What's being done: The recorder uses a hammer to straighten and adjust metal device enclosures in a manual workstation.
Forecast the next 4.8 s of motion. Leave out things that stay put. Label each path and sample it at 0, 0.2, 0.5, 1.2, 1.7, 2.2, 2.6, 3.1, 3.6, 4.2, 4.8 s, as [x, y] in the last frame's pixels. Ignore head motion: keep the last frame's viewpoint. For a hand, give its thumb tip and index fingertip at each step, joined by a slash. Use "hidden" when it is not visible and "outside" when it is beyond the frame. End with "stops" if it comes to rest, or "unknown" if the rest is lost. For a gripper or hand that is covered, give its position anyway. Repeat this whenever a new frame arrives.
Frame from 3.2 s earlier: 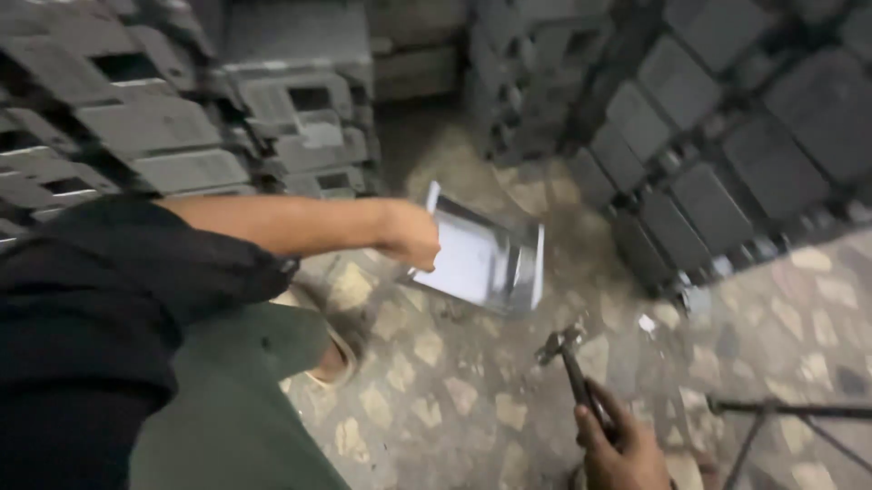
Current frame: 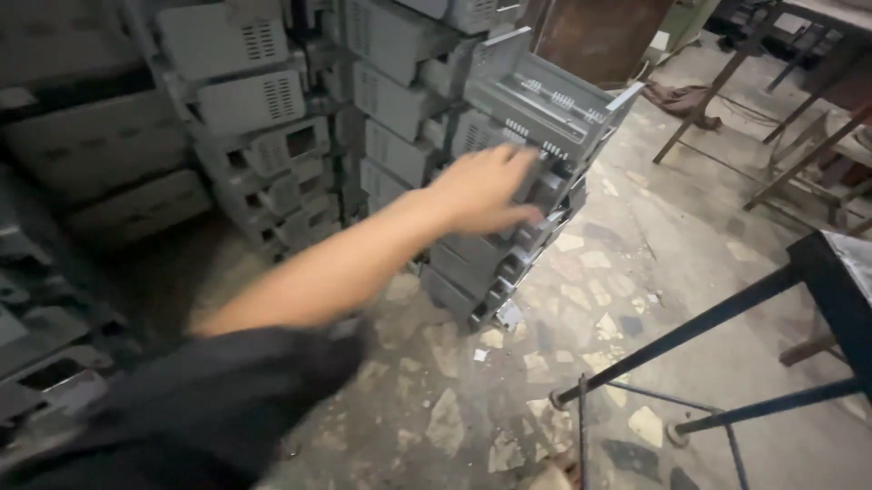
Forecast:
hammer with dark handle: hidden hidden hidden outside [351, 478] [392, 425] [366, 387] [359, 379] [370, 380] [349, 428] outside
gray vented metal enclosure: [552, 95] [548, 83] [566, 111] [302, 440] [296, 480] outside [295, 483] [287, 488] [290, 488] [288, 485] [283, 470]
left hand: [531, 213]/[525, 147] [604, 139]/[571, 91] [573, 147]/[553, 123] [270, 421]/[280, 432] [275, 455]/[288, 466] [282, 469]/[291, 481] [291, 462]/[294, 484] [286, 462]/[295, 482] [288, 462]/[296, 483] [285, 467]/[297, 489] [262, 475]/[279, 481]

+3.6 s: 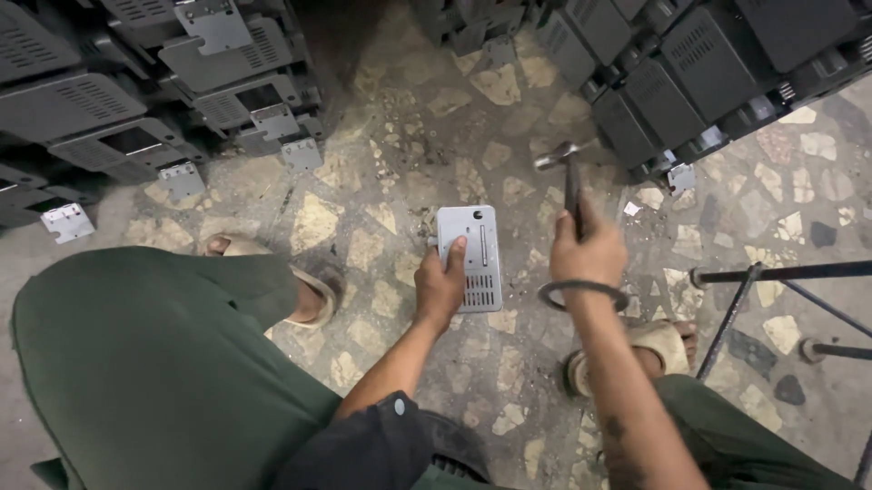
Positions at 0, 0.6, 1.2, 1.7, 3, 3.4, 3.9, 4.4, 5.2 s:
hammer with dark handle: [571, 191] [532, 229] [545, 305] [557, 310] [547, 291] [554, 295] [552, 300] [567, 299] [527, 301]
gray vented metal enclosure: [469, 259] [466, 256] [459, 243] [455, 246] [448, 243] [451, 241] [448, 239] stops
left hand: [464, 238]/[457, 258] [459, 241]/[456, 263] [435, 241]/[441, 252] [434, 235]/[434, 247] [428, 232]/[433, 247] [427, 237]/[440, 253] [425, 236]/[437, 250] [423, 233]/[431, 246] [420, 236]/[430, 248]
right hand: [557, 219]/[571, 199] [532, 250]/[542, 232] [540, 340]/[553, 314] [548, 339]/[569, 317] [543, 321]/[555, 299] [545, 331]/[564, 303] [523, 334]/[562, 309] [543, 322]/[576, 302] [507, 329]/[542, 306]

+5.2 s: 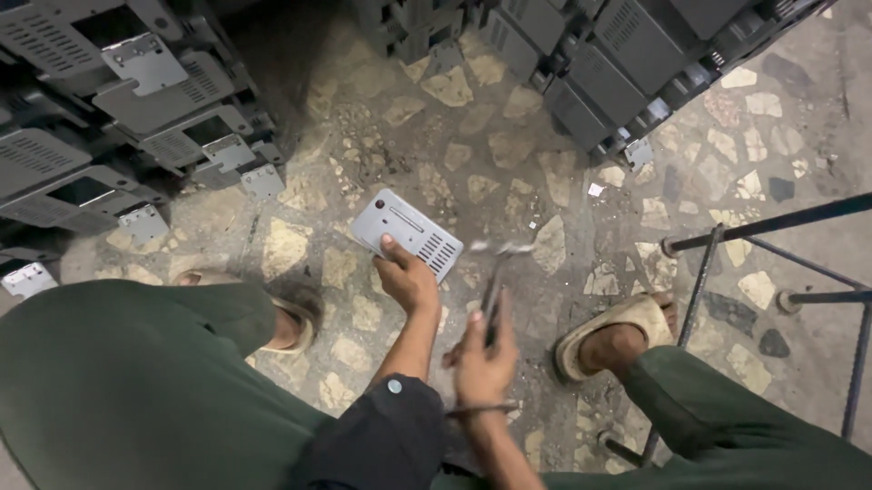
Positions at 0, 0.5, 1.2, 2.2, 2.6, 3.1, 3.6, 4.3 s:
hammer with dark handle: [493, 286] [515, 245] [490, 268] [476, 273] [510, 271] [546, 261] [539, 273] [497, 284]
gray vented metal enclosure: [407, 238] [406, 238] [404, 232] [404, 248] [398, 256] stops
left hand: [385, 240]/[399, 251] [385, 234]/[393, 246] [442, 291]/[426, 276] [390, 212]/[391, 224] [379, 222]/[375, 236] [376, 231]/[380, 239] [370, 233]/[380, 241] [364, 236]/[379, 243]
right hand: [477, 315]/[509, 289] [508, 274]/[518, 248] [488, 294]/[499, 274] [476, 301]/[483, 278] [507, 301]/[521, 280] [531, 301]/[552, 268] [514, 313]/[545, 279] [490, 320]/[508, 289]

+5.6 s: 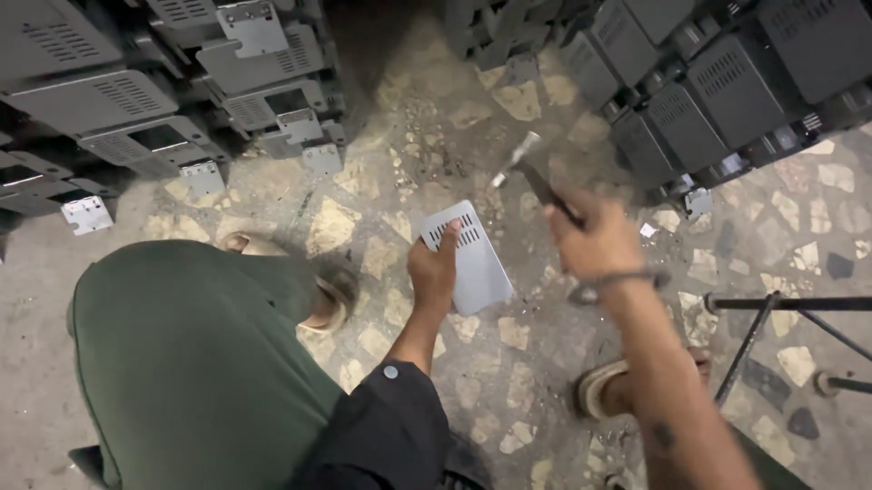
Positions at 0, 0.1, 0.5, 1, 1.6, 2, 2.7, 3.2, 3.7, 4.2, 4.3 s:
hammer with dark handle: [541, 188] [533, 159] [528, 130] [516, 196] [593, 208] [630, 126] outside outside outside outside outside
gray vented metal enclosure: [467, 257] [469, 257] [469, 250] [467, 251] [467, 246] [472, 144] outside outside outside outside outside
left hand: [463, 226]/[453, 240] [462, 224]/[453, 238] [465, 220]/[456, 236] [460, 219]/[457, 235] [458, 235]/[453, 232] [492, 151]/[479, 157] outside outside outside outside outside
right hand: [544, 216]/[550, 192] [536, 182]/[541, 165] [527, 163]/[537, 149] [528, 206]/[531, 191] [592, 237]/[591, 231] unknown

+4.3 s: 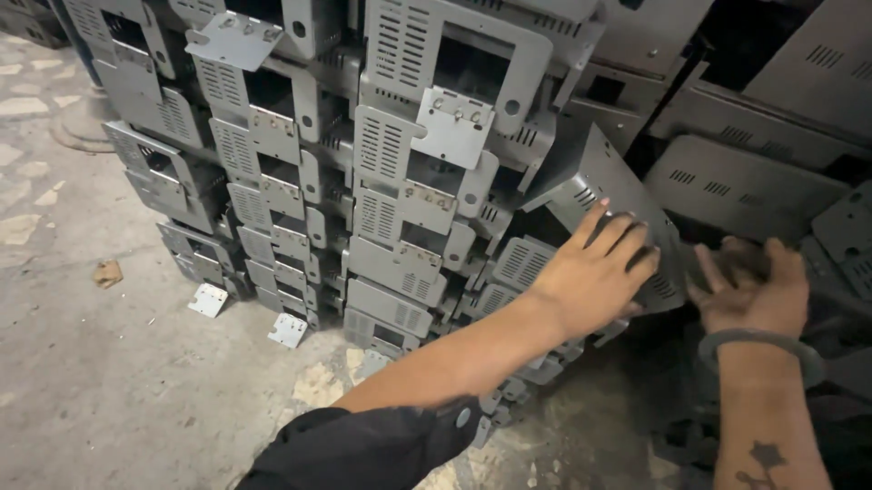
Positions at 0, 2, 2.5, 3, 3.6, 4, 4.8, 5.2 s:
hammer with dark handle: [747, 261] hidden hidden outside outside outside outside outside
gray vented metal enclosure: [609, 211] [757, 278] hidden hidden hidden hidden hidden hidden
left hand: [631, 299]/[651, 244] outside outside unknown

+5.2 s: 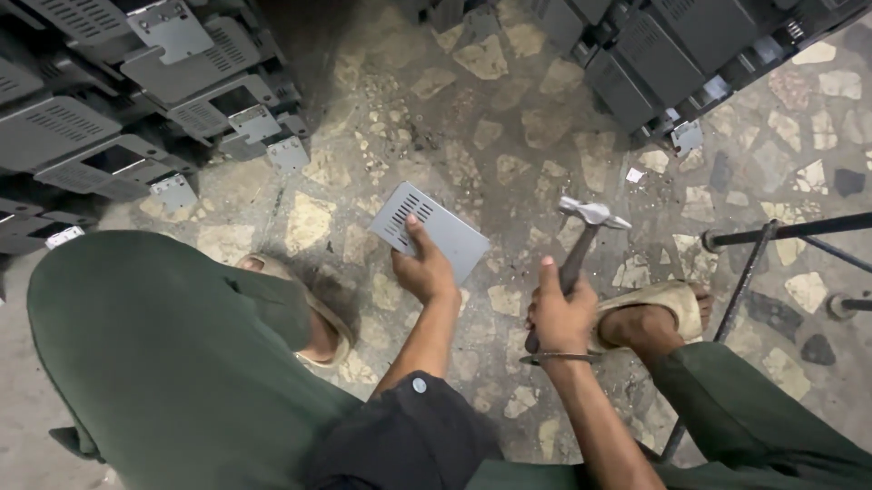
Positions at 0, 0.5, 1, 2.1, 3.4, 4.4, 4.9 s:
hammer with dark handle: [578, 255] [584, 249] [566, 256] [557, 244] [494, 123] [503, 132] [495, 149]
gray vented metal enclosure: [431, 234] [429, 233] [431, 231] [431, 219] [438, 199] stops
left hand: [415, 214]/[420, 233] [414, 213]/[418, 232] [413, 215]/[418, 231] [413, 210]/[417, 228] [437, 189]/[430, 203] [435, 180]/[424, 204] [434, 176]/[427, 204]
right hand: [549, 265]/[544, 285] [549, 264]/[545, 285] [532, 275]/[531, 292] [534, 267]/[534, 290] [511, 154]/[523, 147] [501, 169]/[513, 171] [506, 179]/[519, 175]

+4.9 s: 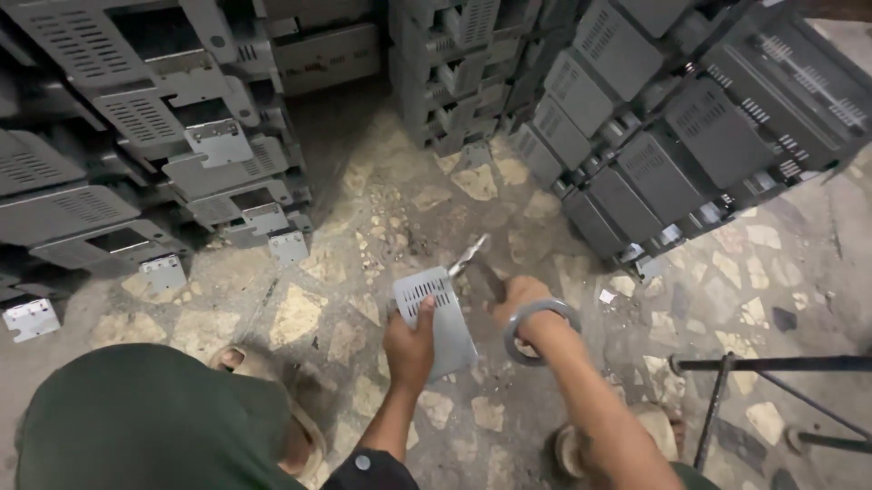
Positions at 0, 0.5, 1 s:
hammer with dark handle: [489, 276] [611, 368] [646, 312]
gray vented metal enclosure: [436, 323] [434, 315] [440, 298]
left hand: [431, 296]/[420, 319] [429, 296]/[409, 306] [415, 274]/[415, 288]
right hand: [500, 307]/[510, 300] [612, 411]/[629, 424] [628, 348]/[641, 371]

